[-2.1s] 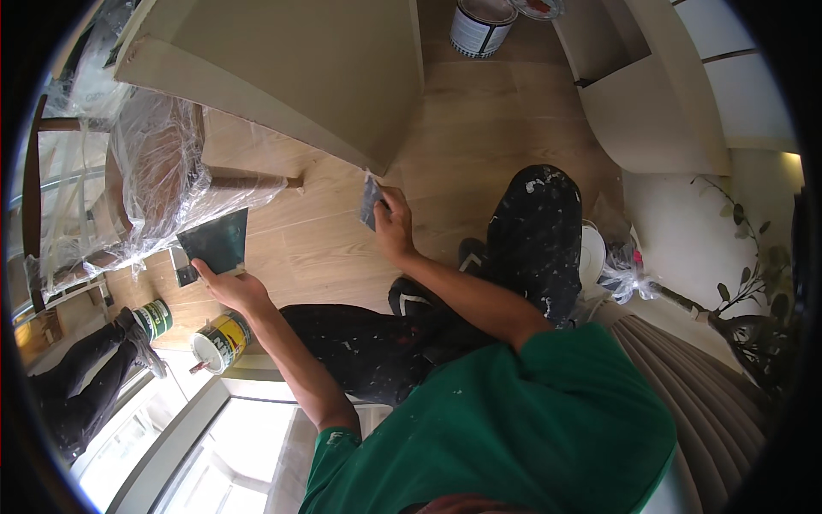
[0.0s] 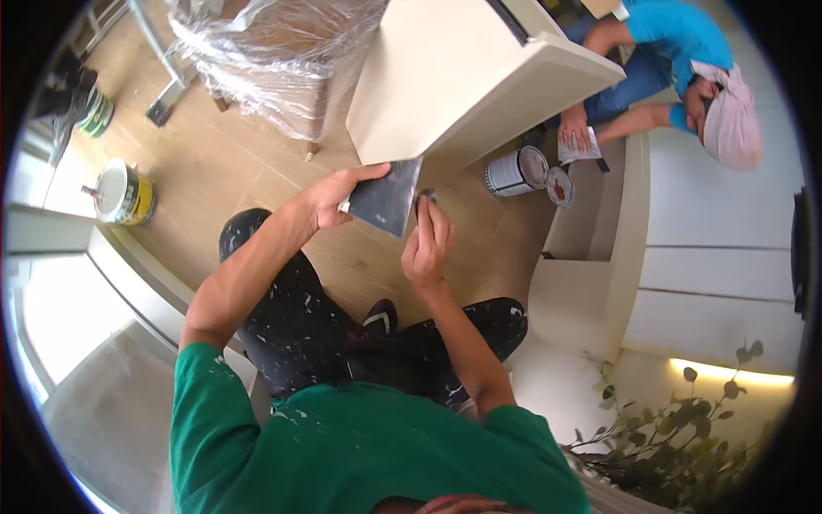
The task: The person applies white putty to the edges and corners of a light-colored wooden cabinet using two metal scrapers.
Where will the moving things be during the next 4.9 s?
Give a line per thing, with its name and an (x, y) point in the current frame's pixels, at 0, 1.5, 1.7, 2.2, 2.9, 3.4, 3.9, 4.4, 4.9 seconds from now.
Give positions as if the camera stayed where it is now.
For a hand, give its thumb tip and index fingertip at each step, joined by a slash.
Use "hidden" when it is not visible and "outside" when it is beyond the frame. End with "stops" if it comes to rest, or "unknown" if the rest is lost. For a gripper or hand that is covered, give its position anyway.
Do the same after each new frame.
metal scraper with taped grip: (385, 197) (323, 115) (323, 115) (325, 118) (342, 143) (395, 228) (327, 159) (298, 114) hidden
plain metal scraper: (425, 197) (378, 229) (378, 224) (412, 192) (569, 114) (480, 220) (430, 228) (483, 234) (551, 341)
left hand: (381, 158)/(393, 172) (295, 101)/(302, 105) (296, 103)/(304, 106) (300, 105)/(307, 107) (329, 115)/(350, 117) (388, 190)/(406, 202) (323, 125)/(332, 141) (301, 84)/(303, 101) unknown
right hand: (411, 231)/(411, 204) (383, 220)/(386, 216) (386, 217)/(388, 213) (427, 185)/(427, 182) (568, 179)/(586, 137) (473, 256)/(464, 227) (461, 239)/(445, 232) (512, 274)/(498, 242) (566, 356)/(545, 358)

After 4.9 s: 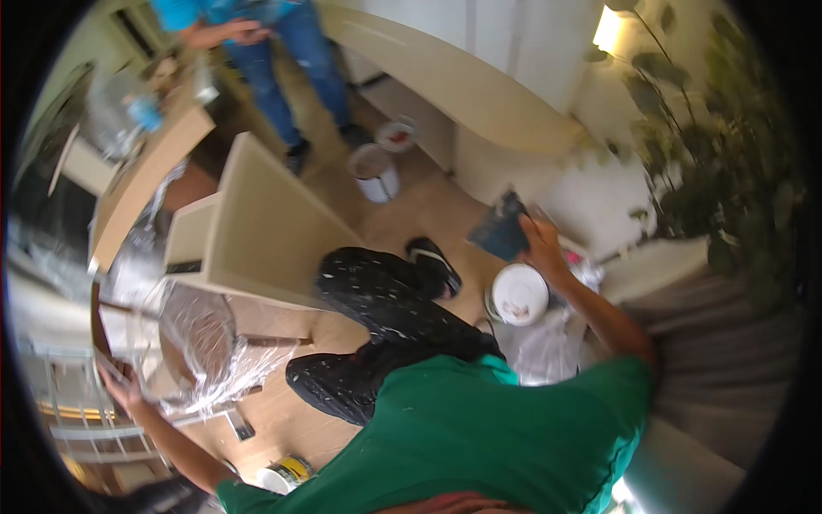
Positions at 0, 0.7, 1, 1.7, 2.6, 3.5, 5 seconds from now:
metal scraper with taped grip: (110, 371) (98, 362) (90, 356) (313, 422) (227, 338) (233, 311) (263, 300)
plain metal scraper: (501, 227) (458, 198) (393, 189) (360, 224) (274, 146) (259, 225) (319, 270)
left hand: (99, 358)/(105, 357) (81, 355)/(86, 351) (71, 332)/(76, 347) (285, 450)/(295, 430) (201, 386)/(189, 351) (222, 328)/(226, 316) (239, 306)/(250, 303)
right hand: (523, 217)/(519, 237) (478, 192)/(469, 208) (408, 176)/(406, 199) (365, 188)/(362, 209) (287, 95)/(255, 124) (280, 190)/(247, 183) (297, 255)/(255, 260)

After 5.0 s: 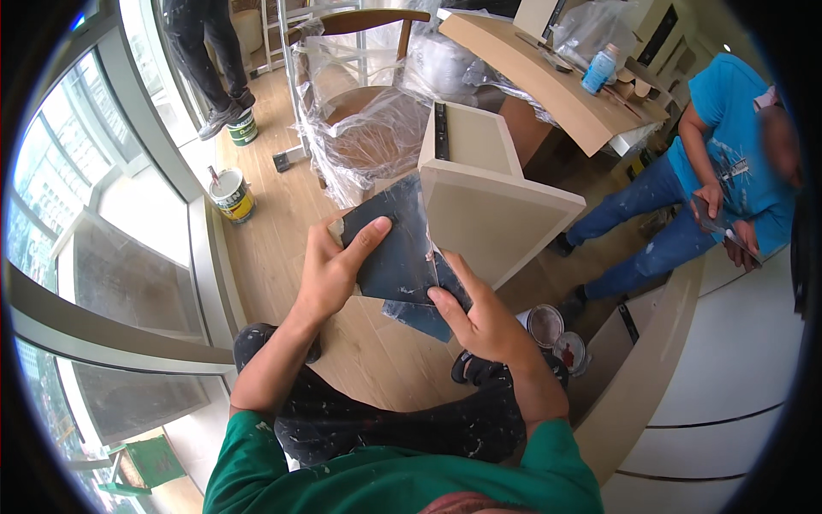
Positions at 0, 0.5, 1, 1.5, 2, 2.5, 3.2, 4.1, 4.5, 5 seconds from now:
metal scraper with taped grip: (392, 244) (396, 227) (320, 188) (367, 206) (413, 243) (435, 273) (319, 221) (390, 301) (397, 259) (346, 224)
plain metal scraper: (421, 315) (498, 240) (462, 270) (475, 310) (460, 325) (470, 338) (468, 316) (451, 253) (482, 266) (486, 245)
left hand: (384, 218)/(390, 226) (368, 207)/(383, 205) (292, 179)/(309, 166) (347, 190)/(361, 188) (404, 228)/(406, 231) (435, 267)/(432, 269) (363, 226)/(359, 225) (442, 304)/(435, 313) (392, 245)/(414, 246) (337, 241)/(320, 217)
right hand: (440, 288)/(437, 237) (510, 268)/(523, 226) (478, 255)/(473, 237) (457, 262)/(441, 301) (433, 291)/(423, 319) (441, 285)/(422, 307) (474, 263)/(462, 289) (483, 225)/(469, 227) (540, 245)/(513, 232) (504, 238)/(504, 220)

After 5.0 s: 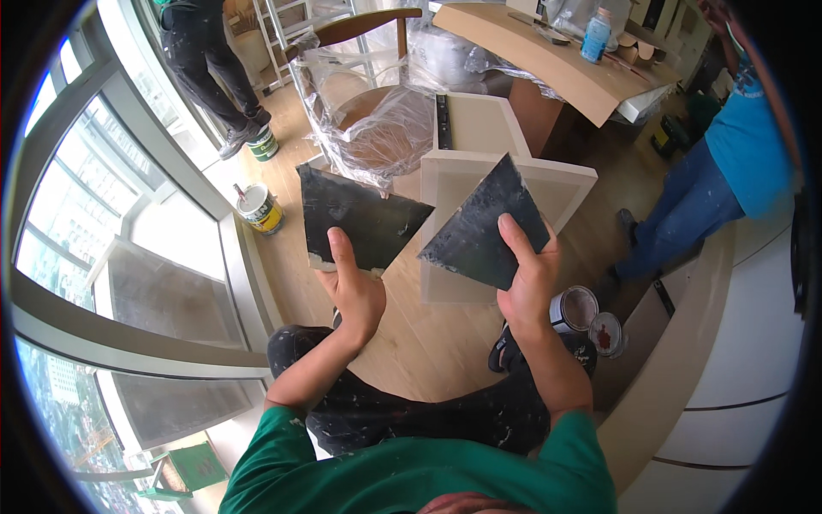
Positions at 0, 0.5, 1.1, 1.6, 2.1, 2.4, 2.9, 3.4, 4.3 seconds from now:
metal scraper with taped grip: (356, 222) (393, 237) (456, 278) (427, 229) (441, 192) (512, 260) (493, 281) (497, 284) (500, 182)
plain metal scraper: (491, 229) (486, 225) (539, 210) (559, 248) (632, 260) (634, 224) (688, 34) (630, 91) (631, 75)
left hand: (348, 239)/(332, 218) (387, 247)/(397, 245) (434, 271)/(437, 276) (396, 221)/(415, 207) (413, 195)/(430, 202) (503, 252)/(488, 249) (490, 287)/(481, 280) (502, 285)/(493, 281) (470, 248)/(478, 230)
right hand: (507, 219)/(507, 202) (493, 218)/(497, 207) (546, 200)/(544, 189) (529, 261)/(522, 231) (622, 225)/(594, 218) (635, 203)/(617, 186) (688, 45)/(684, 50) (644, 88)/(647, 99) (525, 211)/(522, 208)

